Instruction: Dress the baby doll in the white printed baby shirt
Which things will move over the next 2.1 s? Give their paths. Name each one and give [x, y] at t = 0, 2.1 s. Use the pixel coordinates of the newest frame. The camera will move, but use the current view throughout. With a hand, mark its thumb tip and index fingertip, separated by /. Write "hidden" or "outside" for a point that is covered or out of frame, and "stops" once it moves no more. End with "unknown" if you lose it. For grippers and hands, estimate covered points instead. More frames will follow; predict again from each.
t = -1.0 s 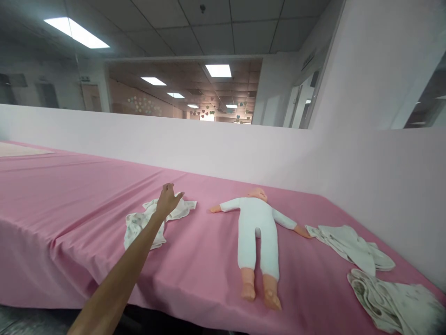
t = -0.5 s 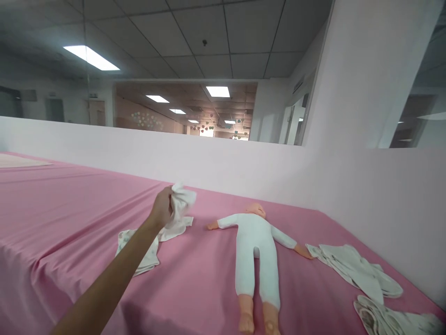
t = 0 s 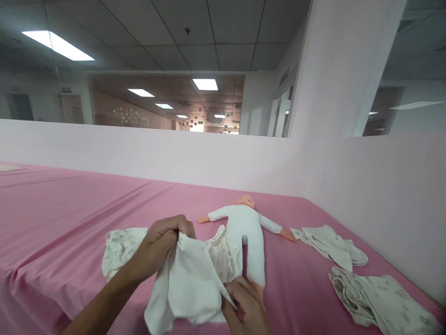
white printed baby shirt: [194, 279] [190, 262]
left hand: [178, 236]/[178, 241] [162, 204]/[159, 209]
right hand: [221, 298]/[220, 292] [238, 202]/[239, 209]

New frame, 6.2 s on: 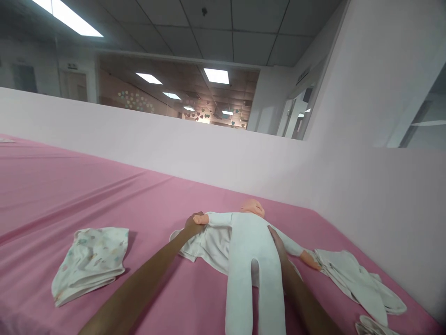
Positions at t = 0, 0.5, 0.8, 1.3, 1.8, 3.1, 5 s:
white printed baby shirt: [215, 247] [214, 247] [212, 246] [210, 245] [208, 242] [217, 243] [273, 268]

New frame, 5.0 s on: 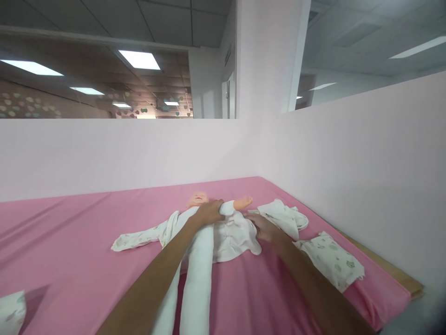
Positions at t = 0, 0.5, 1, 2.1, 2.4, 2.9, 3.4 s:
white printed baby shirt: [229, 237] [227, 242] hidden [227, 240] [224, 247] [227, 245] [230, 243]
left hand: [223, 218]/[223, 212] [223, 219]/[222, 211] [222, 218]/[221, 211] [222, 217]/[221, 210] [223, 217]/[222, 210] [225, 221]/[224, 212] [241, 213]/[235, 213]
right hand: [243, 214]/[244, 220] [235, 223]/[236, 223] unknown

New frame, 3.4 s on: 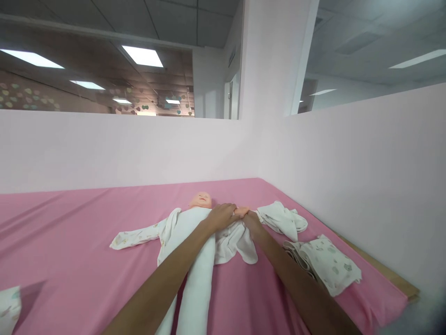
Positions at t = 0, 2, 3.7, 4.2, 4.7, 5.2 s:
white printed baby shirt: [230, 242] [191, 235] [192, 240] stops
left hand: [242, 213]/[236, 213] [168, 230]/[169, 228] [188, 207]/[190, 210] stops
right hand: [237, 206]/[237, 209] [207, 224]/[205, 216] [200, 204]/[198, 204] [193, 202]/[193, 203] [190, 204]/[189, 204] [188, 206]/[187, 206]

